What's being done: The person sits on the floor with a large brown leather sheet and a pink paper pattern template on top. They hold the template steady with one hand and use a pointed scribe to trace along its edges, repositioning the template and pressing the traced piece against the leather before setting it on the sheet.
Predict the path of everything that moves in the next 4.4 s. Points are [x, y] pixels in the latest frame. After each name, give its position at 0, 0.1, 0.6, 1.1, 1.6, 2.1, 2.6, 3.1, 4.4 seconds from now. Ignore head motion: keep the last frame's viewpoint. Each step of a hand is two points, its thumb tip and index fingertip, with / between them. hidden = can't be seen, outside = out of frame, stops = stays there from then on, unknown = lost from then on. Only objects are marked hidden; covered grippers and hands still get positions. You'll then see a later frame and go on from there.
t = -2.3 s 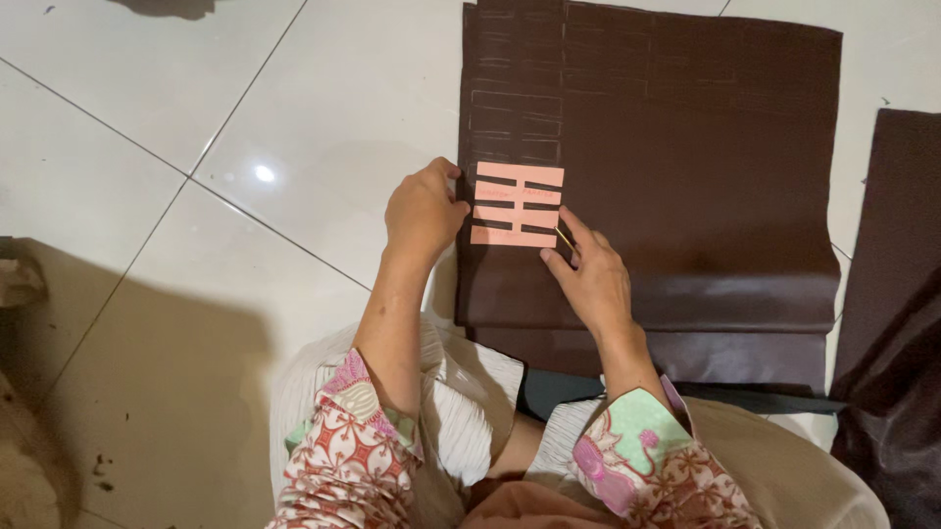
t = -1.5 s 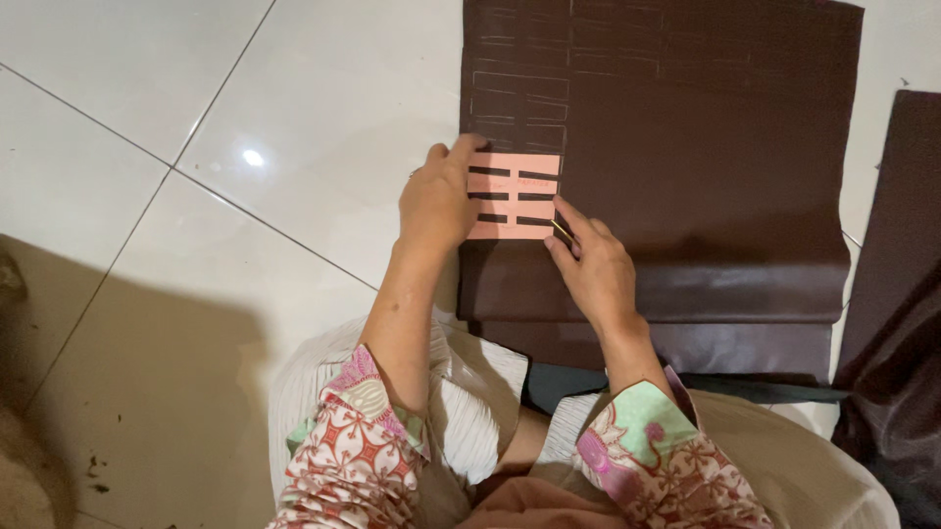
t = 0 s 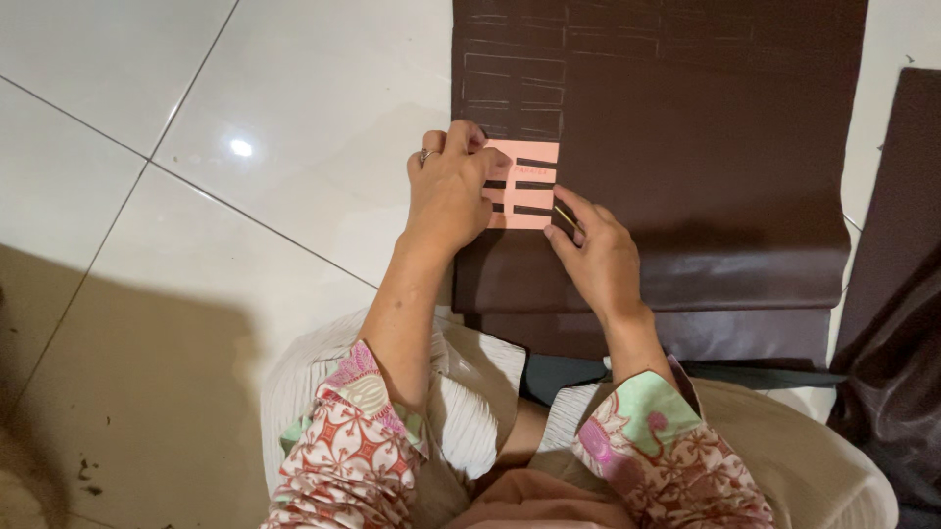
thin gold pointed scribe: [566, 216] [569, 212] [568, 214] [567, 217] [565, 218] [565, 220] [564, 221] [563, 220] [555, 194]
left hand: [498, 220]/[502, 169] [496, 224]/[501, 170] [498, 226]/[504, 170] [440, 164]/[461, 135] [447, 173]/[464, 141] [456, 195]/[476, 150] [451, 189]/[465, 143] [451, 187]/[474, 147] [465, 208]/[496, 152]
right hand: [548, 230]/[558, 187] [549, 232]/[561, 186] [550, 233]/[558, 188] [548, 233]/[556, 190] [549, 234]/[555, 192] [548, 234]/[556, 191] [547, 235]/[554, 188] [546, 233]/[555, 187] [526, 184]/[509, 174]

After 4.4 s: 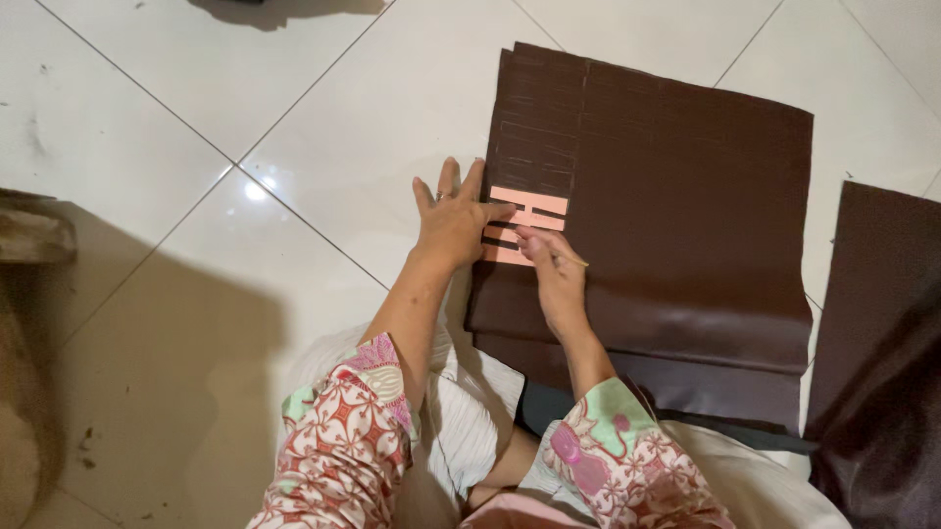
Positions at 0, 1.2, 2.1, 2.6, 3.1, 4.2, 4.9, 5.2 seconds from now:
pink slotted paper template: [523, 226] [533, 237] [532, 263] [580, 248] [542, 259] [530, 247] stops
thin gold pointed scribe: [559, 250] [616, 256] [560, 281] [606, 276] [567, 276] [562, 265] stops
left hand: [477, 255]/[510, 211] [506, 216]/[490, 140] [490, 244]/[473, 143] [469, 229]/[470, 143] [493, 217]/[470, 144] [505, 239]/[474, 146] [503, 238]/[482, 144] [490, 250]/[504, 223]
right hand: [534, 238]/[520, 229] [613, 233]/[593, 220] [532, 306]/[540, 278] [575, 288]/[584, 267] [542, 299]/[549, 276] [533, 289]/[538, 267] stops

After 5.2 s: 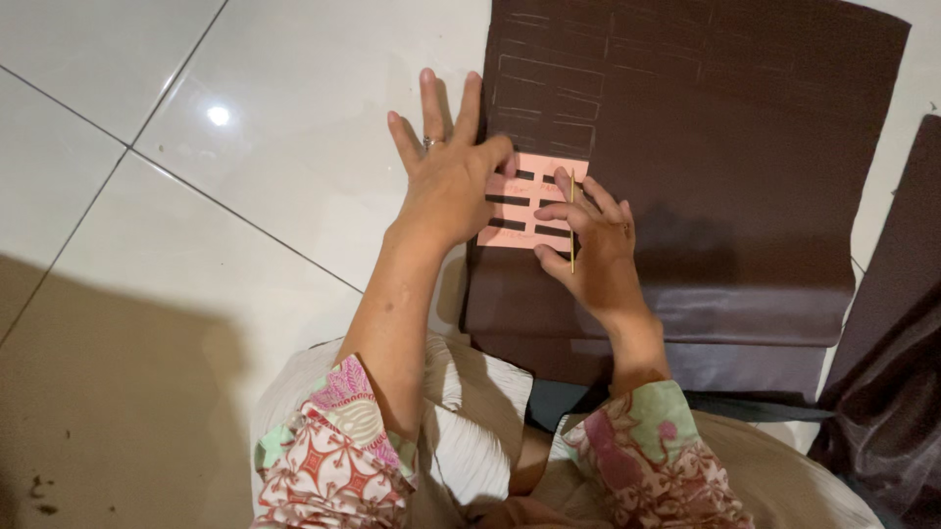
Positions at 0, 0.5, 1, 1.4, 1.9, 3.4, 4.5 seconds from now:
thin gold pointed scribe: [572, 222] [576, 221] [573, 238] [551, 242] [541, 243] [551, 243] [533, 247]
left hand: [484, 210]/[501, 179] [485, 232]/[506, 208] [484, 234]/[510, 206] [485, 235]/[512, 196] [499, 238]/[513, 203] [493, 235]/[516, 201] [501, 228]/[520, 201]
right hand: [536, 251]/[541, 220] [541, 244]/[546, 211] [545, 221]/[529, 197] [521, 233]/[522, 205] [512, 235]/[524, 208] [519, 230]/[534, 210] [511, 237]/[517, 222]

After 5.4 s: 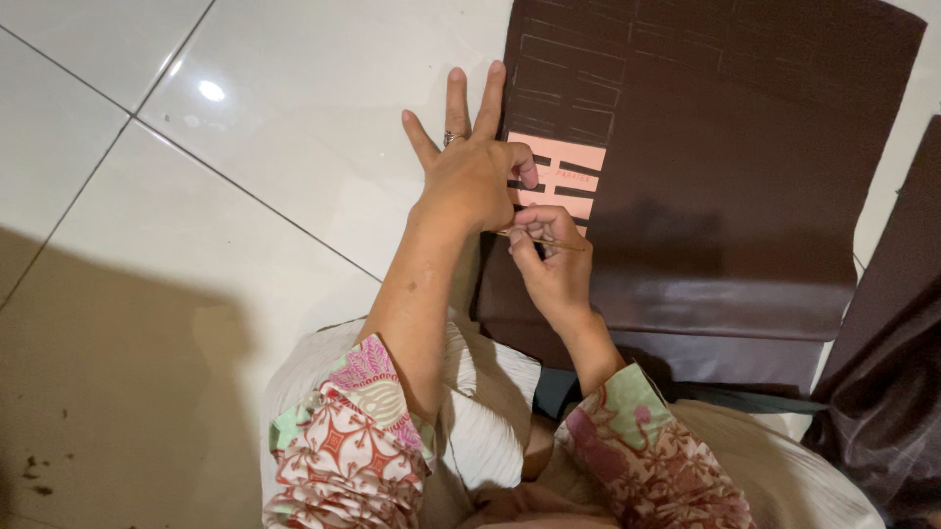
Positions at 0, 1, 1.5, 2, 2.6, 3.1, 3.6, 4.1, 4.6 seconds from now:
pink slotted paper template: [550, 185] [546, 184] [545, 182] [545, 182] [536, 171] [523, 153] stops
thin gold pointed scribe: [543, 241] [561, 249] [583, 244] [598, 244] [589, 231] [578, 211] [581, 212] [588, 214] [592, 213]
left hand: [508, 219]/[528, 190] [498, 208]/[522, 189] [495, 210]/[520, 188] [503, 214]/[524, 186] [524, 202]/[519, 199] [512, 230]/[534, 190] [511, 228]/[533, 190] [511, 229]/[534, 191] [527, 234]/[526, 209]
right hand: [514, 230]/[519, 217] [536, 234]/[533, 222] [558, 233]/[553, 223] [573, 228]/[571, 220] [564, 216]/[560, 208] [554, 201]/[557, 193] [558, 200]/[560, 194] [565, 200]/[567, 195] [572, 199]/[574, 194]

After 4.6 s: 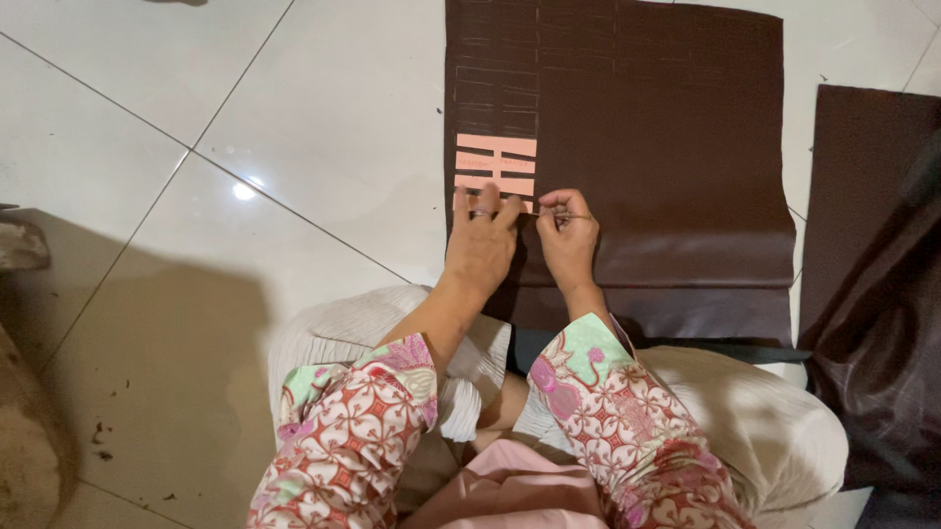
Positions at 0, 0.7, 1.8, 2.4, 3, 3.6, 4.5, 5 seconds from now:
left hand: [508, 241]/[506, 222] [511, 236]/[515, 216] [507, 242]/[521, 203] [508, 241]/[520, 203] [508, 241]/[521, 203] [502, 242]/[521, 206] [508, 246]/[517, 210] [506, 247]/[508, 220]

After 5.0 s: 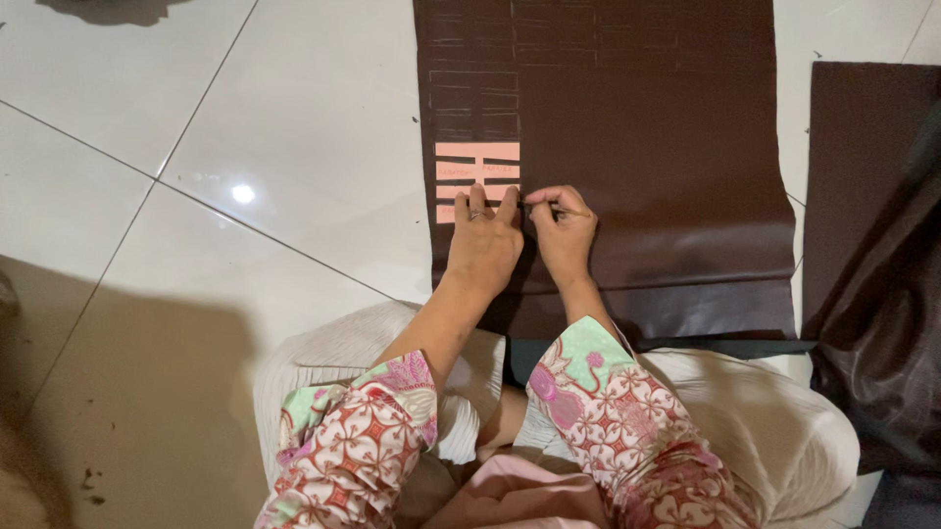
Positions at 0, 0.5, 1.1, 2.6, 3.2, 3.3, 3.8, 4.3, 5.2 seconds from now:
thin gold pointed scribe: [556, 207] [553, 185] [552, 190] [554, 173] [557, 179] [558, 179] [556, 166] [560, 165] hidden
left hand: [498, 249]/[498, 221] [502, 227]/[498, 220] [500, 222]/[503, 215] [508, 207]/[512, 193] [487, 180]/[513, 152] [487, 182]/[513, 154] [492, 175]/[515, 153] [488, 174]/[515, 150] [436, 305]/[458, 266]
right hand: [538, 201]/[532, 201] [540, 172]/[537, 168] [537, 178]/[529, 174] [539, 151]/[534, 145] [536, 156]/[529, 151] [535, 156]/[528, 149] [537, 154]/[529, 146] [535, 156]/[526, 152] [518, 202]/[517, 169]

